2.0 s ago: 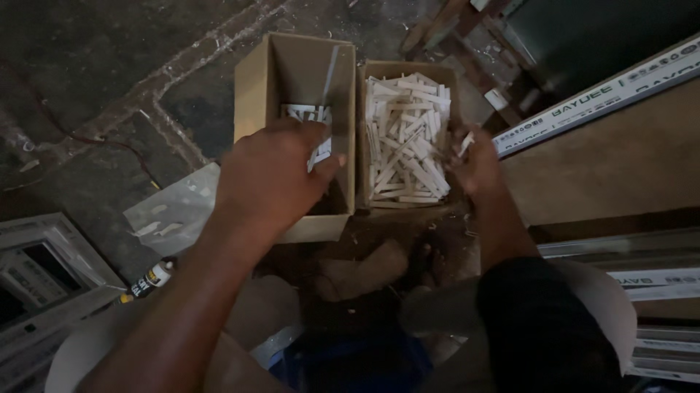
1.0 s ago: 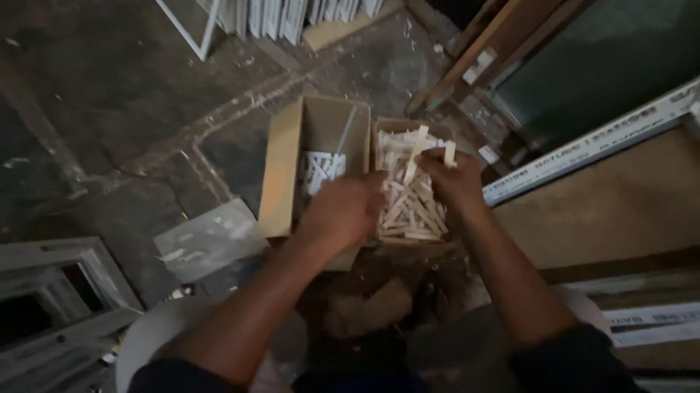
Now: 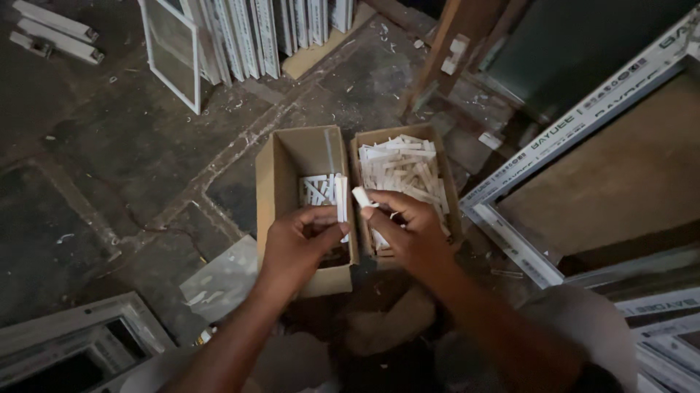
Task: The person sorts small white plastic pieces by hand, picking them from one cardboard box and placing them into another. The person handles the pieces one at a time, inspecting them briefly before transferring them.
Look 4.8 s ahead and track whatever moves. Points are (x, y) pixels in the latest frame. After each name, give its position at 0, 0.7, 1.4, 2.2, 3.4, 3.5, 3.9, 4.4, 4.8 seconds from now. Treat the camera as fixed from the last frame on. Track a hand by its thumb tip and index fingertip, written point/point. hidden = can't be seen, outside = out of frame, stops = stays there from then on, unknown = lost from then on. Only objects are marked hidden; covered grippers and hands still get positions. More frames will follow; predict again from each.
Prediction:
white plastic channel piece: (342, 205) (347, 213) (371, 223) (365, 211) (348, 199) (349, 200) (345, 207) (347, 198) (350, 198)
white plastic latch piece: (369, 213) (366, 223) (373, 219) (365, 207) (348, 195) (349, 195) (345, 201) (347, 195) (350, 197)
left hand: (344, 229)/(343, 216) (349, 241)/(348, 223) (359, 240)/(368, 213) (341, 236)/(341, 214) (319, 216)/(319, 190) (317, 212)/(318, 191) (313, 215)/(294, 206) (317, 219)/(311, 190) (313, 211)/(315, 195)
right hand: (368, 213)/(364, 198) (361, 219)/(363, 211) (372, 216)/(370, 185) (373, 203)/(378, 190) (388, 193)/(380, 181) (385, 194)/(378, 181) (383, 198)/(383, 188) stops

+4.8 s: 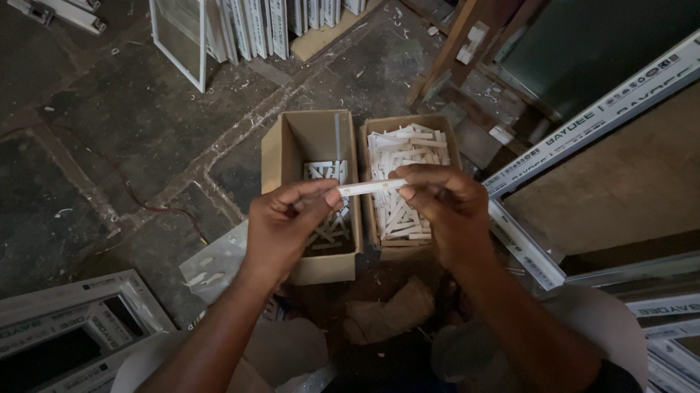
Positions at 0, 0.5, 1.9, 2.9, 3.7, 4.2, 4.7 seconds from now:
white plastic channel piece: (370, 188) (370, 189) (312, 190) hidden hidden hidden hidden
white plastic latch piece: (370, 187) (370, 188) (312, 190) hidden hidden hidden hidden
left hand: (331, 199)/(334, 183) (334, 196)/(334, 183) (307, 203)/(294, 201) (311, 197)/(302, 188) (313, 198)/(304, 186) (315, 198)/(305, 186) (321, 203)/(321, 191)
right hand: (408, 191)/(409, 182) (403, 187)/(424, 149) (471, 146)/(469, 141) (426, 224)/(426, 208) (420, 211)/(430, 199) (426, 198)/(428, 181) (419, 150)/(419, 151)

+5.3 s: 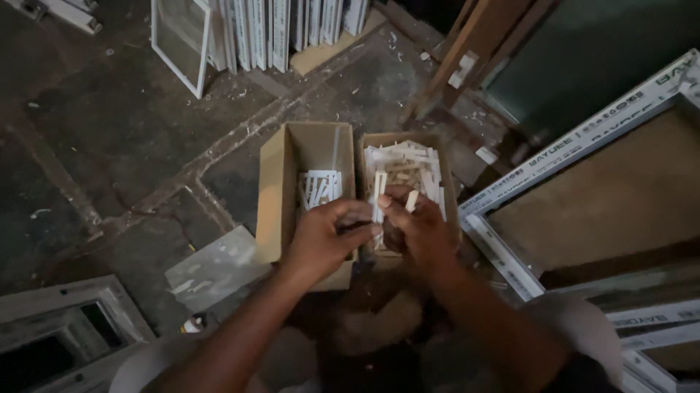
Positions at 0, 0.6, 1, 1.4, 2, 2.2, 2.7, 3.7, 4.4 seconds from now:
white plastic channel piece: (378, 198) (359, 194) (359, 196) (361, 199) (379, 209) (376, 208) (383, 214) (377, 196) (377, 193)
white plastic latch piece: (411, 202) (400, 203) (392, 203) (386, 208) (389, 218) (385, 218) (386, 212) (377, 193) (377, 189)
left hand: (374, 230)/(371, 212) (360, 218)/(356, 211) (360, 226)/(356, 217) (362, 229)/(357, 220) (374, 241)/(367, 223) (373, 241)/(369, 219) (375, 242)/(378, 216) (351, 216)/(357, 200) (347, 204)/(350, 188)
right hand: (384, 197)/(385, 197) (412, 189)/(390, 186) (395, 197)/(382, 192) (385, 205)/(381, 192) (381, 212)/(387, 172) (381, 219)/(390, 182) (384, 211)/(385, 175) (413, 183)/(402, 176) (409, 189)/(404, 179)

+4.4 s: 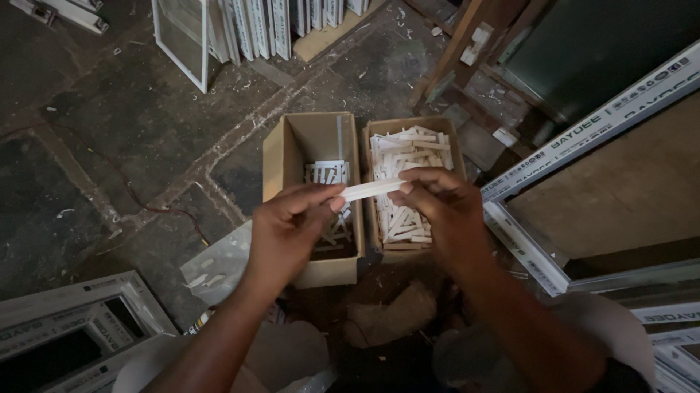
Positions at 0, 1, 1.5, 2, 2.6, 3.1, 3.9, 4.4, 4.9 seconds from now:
white plastic channel piece: (371, 191) (323, 200) (308, 202) hidden hidden hidden hidden hidden hidden
white plastic latch piece: (371, 187) (323, 199) (308, 202) hidden hidden hidden hidden hidden hidden
white plastic channel piece: hidden hidden hidden hidden hidden hidden hidden (390, 173) (371, 191)
white plastic latch piece: hidden hidden hidden hidden hidden hidden hidden (408, 165) (410, 186)
left hand: (337, 205)/(341, 188) (323, 205)/(312, 199) (309, 212)/(290, 213) (301, 193)/(281, 176) (304, 197)/(291, 181) (309, 199)/(296, 182) (313, 198)/(303, 183) (339, 205)/(340, 195) (361, 218)/(368, 212)
right hand: (407, 186)/(402, 174) (457, 151)/(445, 157) (483, 140)/(472, 149) (423, 199)/(427, 191) (420, 222)/(426, 207) (424, 203)/(427, 189) (420, 177)/(429, 181) (394, 167)/(398, 176) (384, 177)/(389, 192)

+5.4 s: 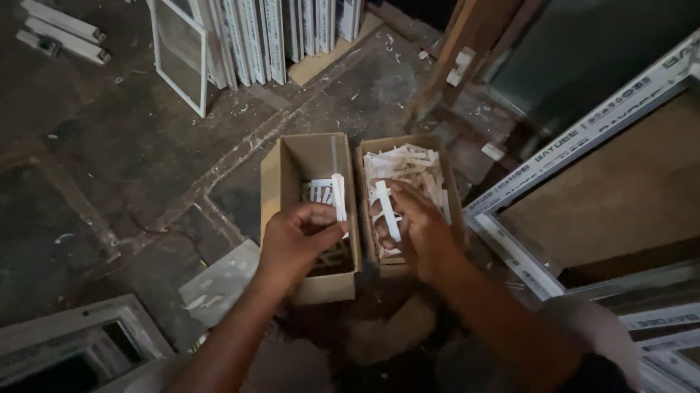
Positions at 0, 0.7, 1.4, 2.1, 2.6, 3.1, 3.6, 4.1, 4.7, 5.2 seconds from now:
white plastic channel piece: (340, 203) (350, 212) (360, 218) (372, 227) (376, 211) (374, 212) (360, 204) (360, 208) (361, 204) (309, 233)
white plastic latch piece: (388, 211) (371, 222) (375, 226) (376, 225) (376, 208) (372, 209) (360, 201) (360, 204) (361, 203) (309, 233)
left hand: (342, 227)/(338, 221) (354, 240)/(350, 223) (359, 248)/(357, 228) (362, 249)/(371, 220) (355, 243)/(360, 227) (347, 239)/(351, 227) (331, 223)/(331, 197) (328, 216)/(323, 197) (331, 219)/(332, 206) (310, 239)/(302, 231)
right hand: (396, 187)/(379, 187) (370, 220)/(367, 213) (371, 221)/(370, 214) (380, 220)/(372, 205) (384, 208)/(390, 200) (405, 188)/(387, 196) (401, 192)/(384, 197) (397, 200)/(391, 186) (399, 202)/(404, 193) (452, 168)/(449, 159)

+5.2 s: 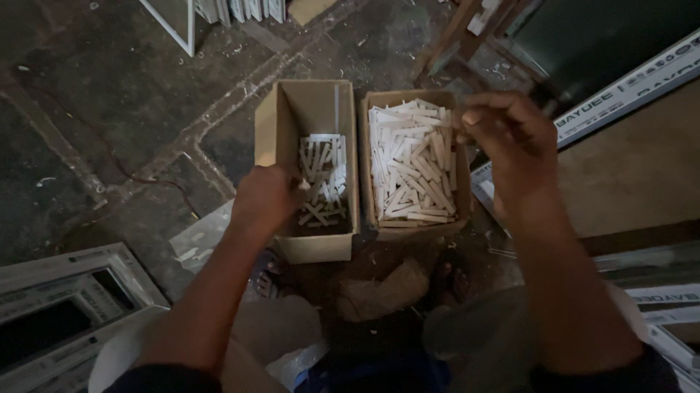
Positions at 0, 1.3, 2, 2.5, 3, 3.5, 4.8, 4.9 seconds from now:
white plastic latch piece: hidden hidden (400, 144) (370, 188) (373, 180) (360, 165) (364, 172) (363, 172)
white plastic channel piece: hidden hidden (433, 126) (410, 158) (358, 170) (356, 206) (346, 175) (346, 176)
left hand: (304, 192)/(296, 183) (307, 179)/(291, 161) (319, 183)/(323, 167) (370, 199)/(372, 193) (369, 191)/(376, 185) (355, 182)/(359, 171) (350, 185)/(347, 159) (350, 185)/(347, 159)
right hand: (472, 118)/(468, 107) (410, 171)/(416, 169) (411, 133)/(412, 140) (390, 161)/(381, 162) (391, 170)/(362, 158) (361, 197)/(360, 174) (377, 199)/(373, 187) (376, 200)/(372, 184)

